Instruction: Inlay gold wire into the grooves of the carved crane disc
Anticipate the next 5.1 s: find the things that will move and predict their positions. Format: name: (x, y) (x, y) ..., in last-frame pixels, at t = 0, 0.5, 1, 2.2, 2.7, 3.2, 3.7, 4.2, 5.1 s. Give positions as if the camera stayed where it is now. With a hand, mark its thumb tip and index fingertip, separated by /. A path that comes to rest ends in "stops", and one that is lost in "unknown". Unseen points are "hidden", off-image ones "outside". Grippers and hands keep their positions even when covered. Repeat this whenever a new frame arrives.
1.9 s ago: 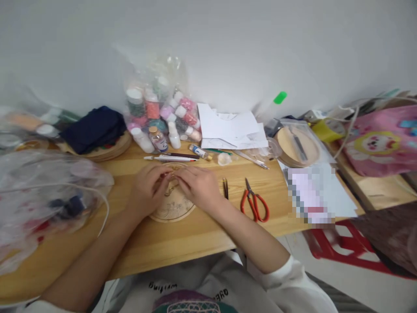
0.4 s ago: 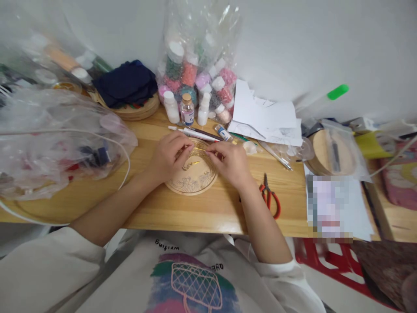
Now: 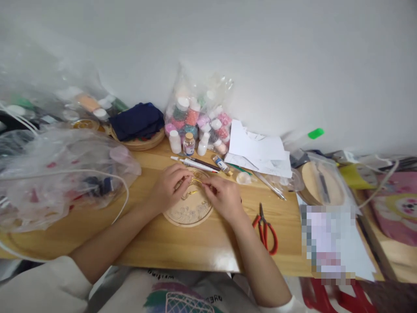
thin gold wire: (196, 179) (197, 178) (197, 182) (174, 210) (199, 187) (200, 187) (200, 176) (150, 215) (150, 217)
left hand: (190, 177)/(194, 178) (192, 178)/(195, 177) (195, 179)/(194, 183) (202, 189)/(199, 194) (198, 188)/(199, 190) (196, 186)/(197, 189) (188, 178)/(192, 179) (184, 172)/(187, 174) (187, 176)/(192, 176)
right hand: (204, 184)/(199, 186) (204, 184)/(199, 186) (200, 186)/(195, 186) (201, 187)/(197, 187) (202, 190)/(202, 191) (203, 190)/(203, 190) (214, 182)/(211, 184) (216, 185)/(212, 185) (243, 218)/(242, 213)

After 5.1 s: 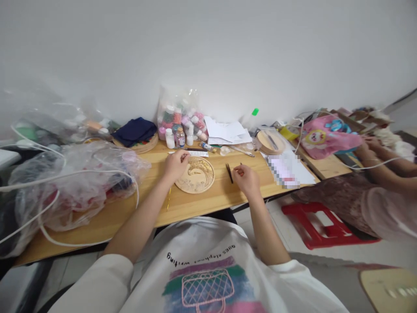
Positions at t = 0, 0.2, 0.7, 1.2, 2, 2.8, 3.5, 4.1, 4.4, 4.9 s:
thin gold wire: (169, 195) (169, 196) (170, 195) (174, 186) (164, 195) (178, 186) (196, 184) (209, 183) (213, 182) (208, 184)
black tweezers: (229, 173) (230, 169) (243, 164) (246, 161) (234, 158) (229, 165) (237, 160) (233, 166) (233, 168) (233, 183)
left hand: (188, 156)/(190, 157) (189, 157)/(191, 158) (188, 156)/(189, 155) (184, 153)/(184, 152) (180, 160)/(182, 161) (188, 156)/(185, 157) (208, 171)/(209, 176) (208, 178)/(209, 183) (210, 184)/(214, 187) (201, 185)/(204, 185)
right hand: (233, 171)/(232, 171) (229, 172)/(229, 166) (236, 158)/(226, 156) (238, 171)/(229, 170) (232, 165)/(233, 165) (219, 170)/(215, 168) (230, 165)/(231, 163) (226, 175)/(227, 171) (225, 178)/(224, 171) (225, 192)/(222, 183)

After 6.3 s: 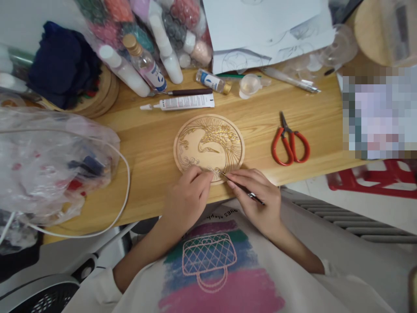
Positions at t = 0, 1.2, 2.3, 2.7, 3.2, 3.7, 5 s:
black tweezers: (243, 188) (250, 184) (256, 180) (255, 184) (250, 186) (249, 185) (261, 188)
right hand: (230, 184)/(223, 178) (233, 181)/(226, 178) (238, 177)/(234, 172) (236, 182)/(231, 176) (233, 184)/(226, 178) (233, 182)/(226, 178) (240, 187)/(234, 176)

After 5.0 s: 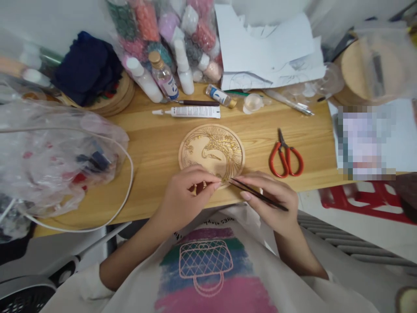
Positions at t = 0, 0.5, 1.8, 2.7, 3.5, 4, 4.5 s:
thin gold wire: (224, 183) (228, 179) (229, 174) (230, 178) (230, 181) (222, 179) (225, 171)
black tweezers: (259, 195) (259, 189) (259, 202) (260, 206) (261, 208) (260, 201) (242, 190)
left hand: (216, 181)/(221, 186) (227, 179)/(223, 184) (221, 176)/(227, 179) (220, 178)/(229, 184) (224, 180)/(233, 187) (214, 177)/(219, 181) (218, 177)/(223, 178)
right hand: (239, 193)/(235, 181) (247, 186)/(241, 177) (240, 191)/(237, 183) (240, 196)/(238, 187) (240, 199)/(239, 191) (241, 193)/(237, 185) (230, 182)/(224, 176)

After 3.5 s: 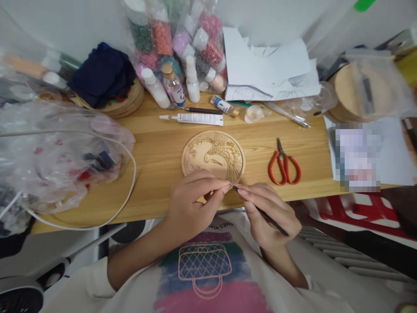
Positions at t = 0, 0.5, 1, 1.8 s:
thin gold wire: (232, 185) (223, 183) (226, 176) (250, 155)
black tweezers: (261, 211) (259, 205) (239, 195) (276, 176)
left hand: (226, 184)/(235, 190) (216, 181)/(221, 185) (220, 181)/(224, 182) (206, 163)/(214, 158)
right hand: (241, 203)/(240, 194) (242, 197)/(238, 189) (231, 187)/(225, 180) (266, 159)/(260, 158)

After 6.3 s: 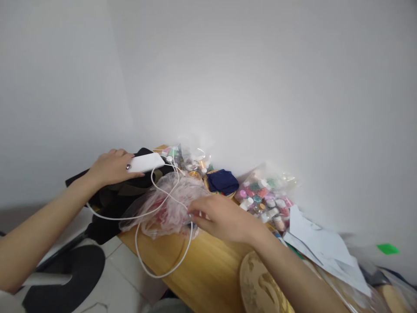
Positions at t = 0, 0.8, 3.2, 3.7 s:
white power bank: (143, 163) (133, 168) hidden outside
white charging cable: (190, 219) (186, 217) (193, 251) (193, 251)
left hand: (141, 171)/(133, 161) (122, 177)/(113, 181) (240, 284)/(242, 278) (245, 279)/(245, 268)
right hand: (193, 217)/(188, 220) (146, 172)/(134, 158) unknown

